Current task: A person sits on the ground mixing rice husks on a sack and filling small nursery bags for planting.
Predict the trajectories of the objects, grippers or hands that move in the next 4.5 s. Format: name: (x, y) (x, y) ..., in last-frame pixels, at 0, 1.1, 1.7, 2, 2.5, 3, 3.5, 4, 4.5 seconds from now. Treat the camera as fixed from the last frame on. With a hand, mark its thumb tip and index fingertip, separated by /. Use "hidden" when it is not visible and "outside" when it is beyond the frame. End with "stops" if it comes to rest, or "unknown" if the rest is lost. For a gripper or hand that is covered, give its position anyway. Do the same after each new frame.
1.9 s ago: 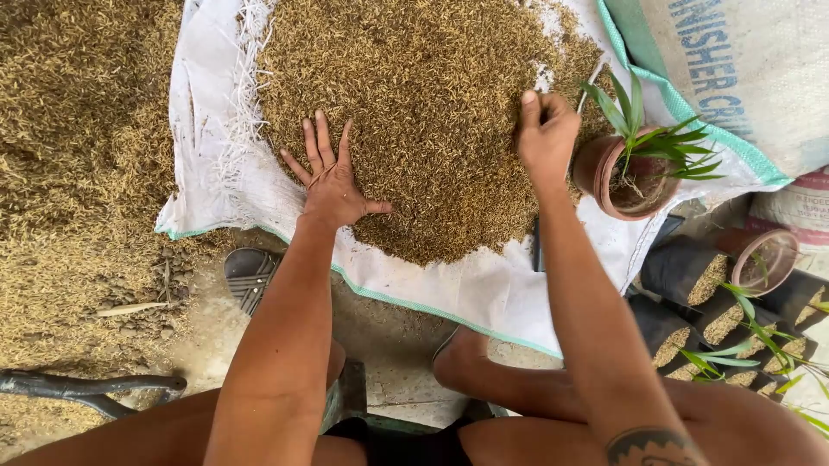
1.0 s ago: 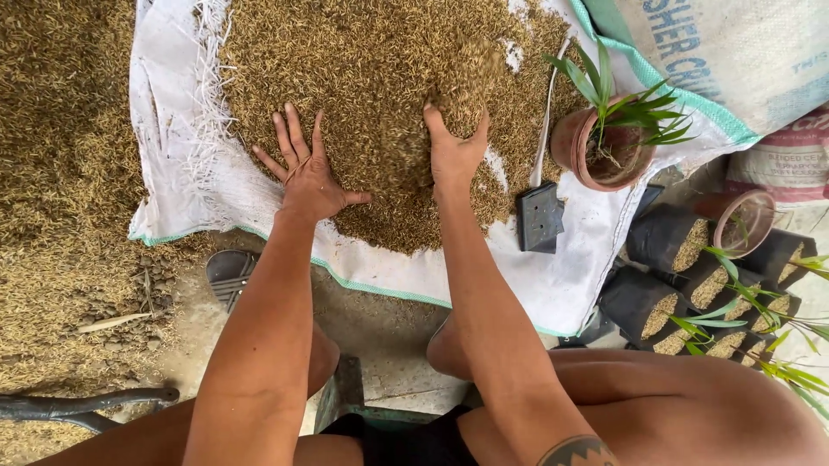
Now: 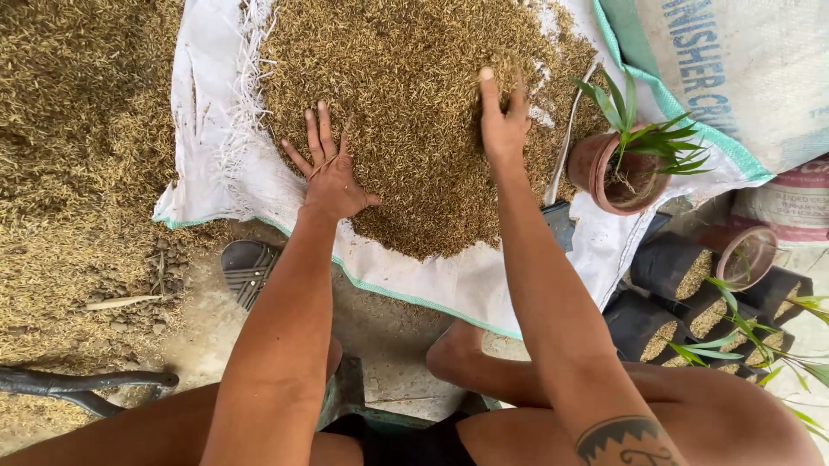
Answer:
left hand: (380, 197)/(340, 115) (383, 191)/(338, 127) (384, 193)/(335, 127) (385, 190)/(334, 125) (379, 194)/(331, 129) (332, 189)/(321, 103) (335, 191)/(334, 187) (338, 185)/(335, 151) (337, 184)/(334, 142)
right hand: (485, 75)/(520, 68) (487, 193)/(491, 180) (500, 155)/(504, 158) (504, 181)/(507, 182) (457, 127)/(476, 166) (450, 120)/(479, 119) (487, 133)/(524, 103) (385, 244)/(388, 237) (385, 242)/(391, 240)

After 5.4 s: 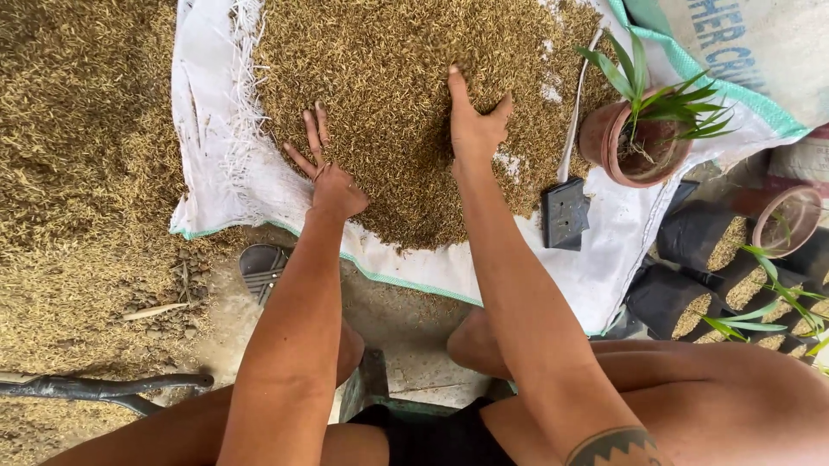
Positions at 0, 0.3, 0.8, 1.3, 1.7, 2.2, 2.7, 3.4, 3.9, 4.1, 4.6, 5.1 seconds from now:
heap of rice husk and soil mix: (421, 96) (419, 94) (425, 88) (419, 96) (414, 86) (417, 88) (413, 82) (402, 70) stops
handful of rice husks: hidden hidden hidden hidden hidden hidden hidden hidden hidden hidden outside (352, 6)
left hand: (350, 193)/(342, 191) (345, 192)/(342, 190) (344, 193)/(332, 142) (336, 194)/(333, 157) (337, 193)/(332, 176) (340, 189)/(335, 141) (337, 191)/(324, 131) (343, 195)/(328, 189) (66, 42)/outside (103, 63)/outside (3, 59)/outside (385, 10)/outside
right hand: (448, 71)/(510, 94) (479, 99)/(484, 106) (455, 45)/(486, 10) (493, 0)/outside (485, 34)/(486, 53) (449, 100)/(450, 90) (448, 96)/(449, 94) (460, 128)/(494, 106) (453, 133)/(486, 113) (451, 134)/(483, 115) (449, 135)/(482, 115) (445, 134)/(477, 112)

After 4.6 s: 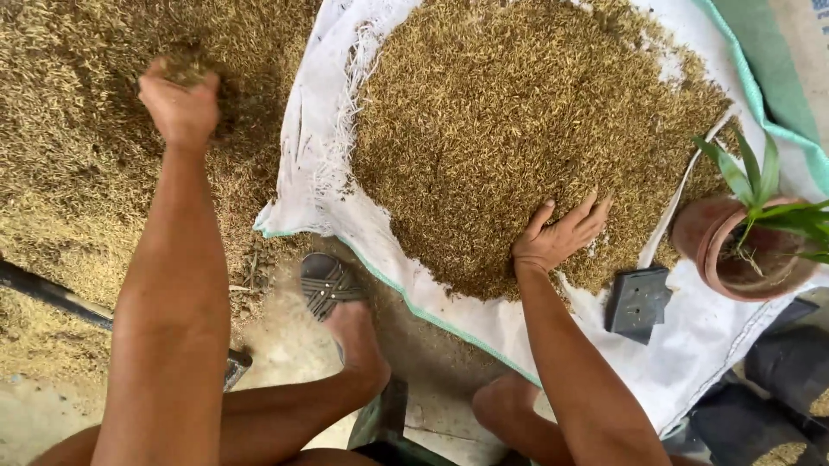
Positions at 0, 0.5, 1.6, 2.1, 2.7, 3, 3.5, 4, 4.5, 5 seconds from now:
heap of rice husk and soil mix: (521, 140) (521, 140) (535, 141) (535, 155) (552, 203) (554, 208) (557, 203) (558, 220) (548, 203) (548, 192)
handful of rice husks: (184, 69) (491, 80) hidden hidden hidden hidden hidden hidden hidden hidden
left hand: (207, 74)/(196, 67) (521, 88)/(514, 50) (526, 147)/(459, 116) (528, 162)/(509, 119) (499, 234)/(434, 216) (553, 255)/(481, 226) (526, 224)/(485, 185) (552, 262)/(486, 213) (523, 243)/(487, 204) (537, 258)/(484, 234)
right hand: (555, 202)/(597, 190) (550, 201)/(592, 185) (592, 93)/(634, 101) (570, 152)/(638, 148) (603, 263)/(608, 262) (563, 259)/(581, 257) (604, 211)/(649, 221) (602, 253)/(619, 263) (600, 256)/(618, 256) (552, 261)/(557, 262)

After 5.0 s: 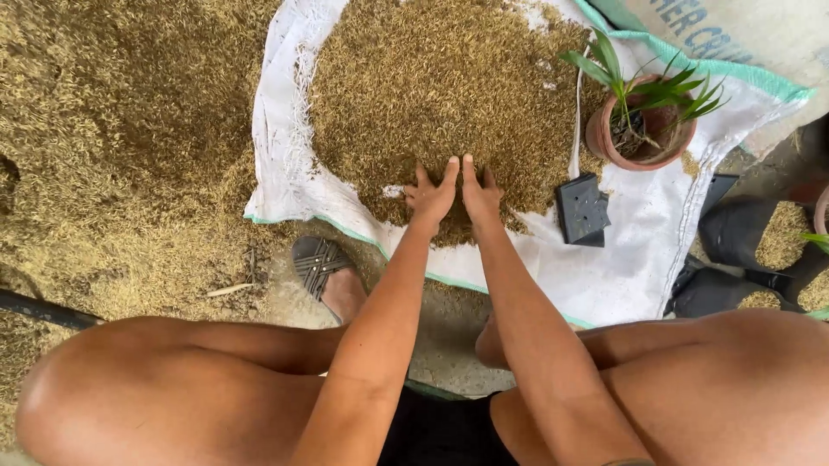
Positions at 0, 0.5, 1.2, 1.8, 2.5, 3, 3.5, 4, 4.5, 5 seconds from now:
heap of rice husk and soil mix: (447, 106) (432, 106) (429, 107) (435, 88) (441, 99) (430, 100) (438, 102) (426, 100) (423, 100) (433, 101)
left hand: (454, 154)/(422, 166) (445, 128)/(402, 121) (429, 145)/(389, 84) (425, 140)/(389, 79) (429, 191)/(413, 181) (416, 101)/(413, 102) (404, 144)/(397, 136) (409, 131)/(408, 121) (395, 104)/(373, 93) (390, 100)/(387, 103)
right hand: (466, 153)/(484, 171) (470, 133)/(498, 139) (544, 79)/(554, 72) (486, 73)/(481, 107) (428, 178)/(445, 185) (466, 85)/(465, 95) (478, 173)/(477, 177) (404, 201)/(415, 184) (441, 84)/(456, 66) (421, 114)/(481, 79)

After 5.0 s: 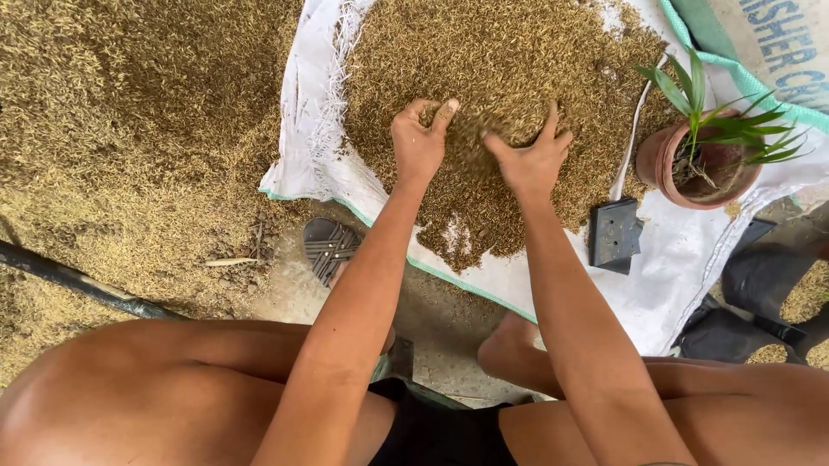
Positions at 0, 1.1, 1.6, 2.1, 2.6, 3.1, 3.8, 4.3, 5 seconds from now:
heap of rice husk and soil mix: (490, 114) (490, 107) (492, 100) (491, 98) (491, 98) (492, 109) (477, 96) (487, 102) (494, 109)
left hand: (447, 107)/(441, 108) (421, 135)/(423, 123) (436, 175)/(415, 142) (433, 206)/(422, 146) (431, 199)/(417, 143) (426, 201)/(398, 113) (427, 197)/(400, 112) (429, 198)/(402, 112) (434, 197)/(408, 117)
right hand: (478, 129)/(552, 102) (477, 136)/(478, 121) (456, 113)/(466, 116) (635, 59)/(675, 91) (627, 94)/(638, 65) (553, 3)/outside (560, 51)/(586, 67) (373, 32)/(381, 1) (534, 111)/(541, 102)

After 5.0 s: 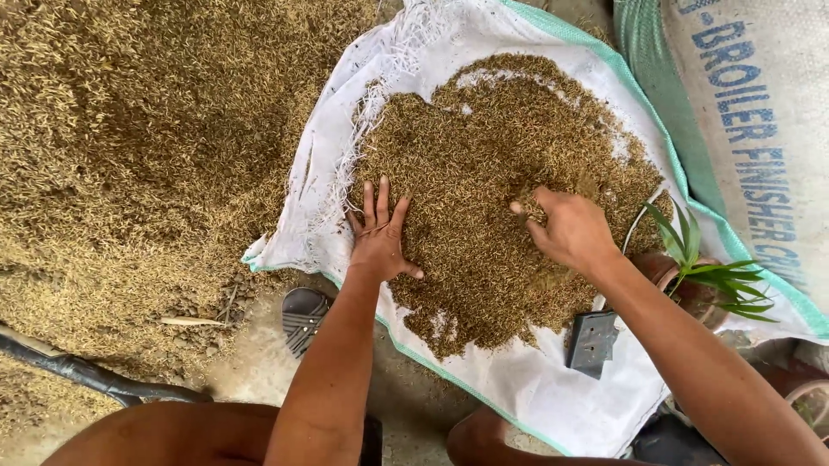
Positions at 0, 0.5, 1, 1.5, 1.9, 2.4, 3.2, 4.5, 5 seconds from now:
right hand: (537, 219)/(544, 211) (463, 81)/(488, 49) (519, 208)/(528, 185) (455, 156)/(446, 146) (586, 223)/(579, 218) (730, 339)/(717, 328) (531, 199)/(582, 213) (614, 194)/(638, 191) (622, 197)/(630, 193)

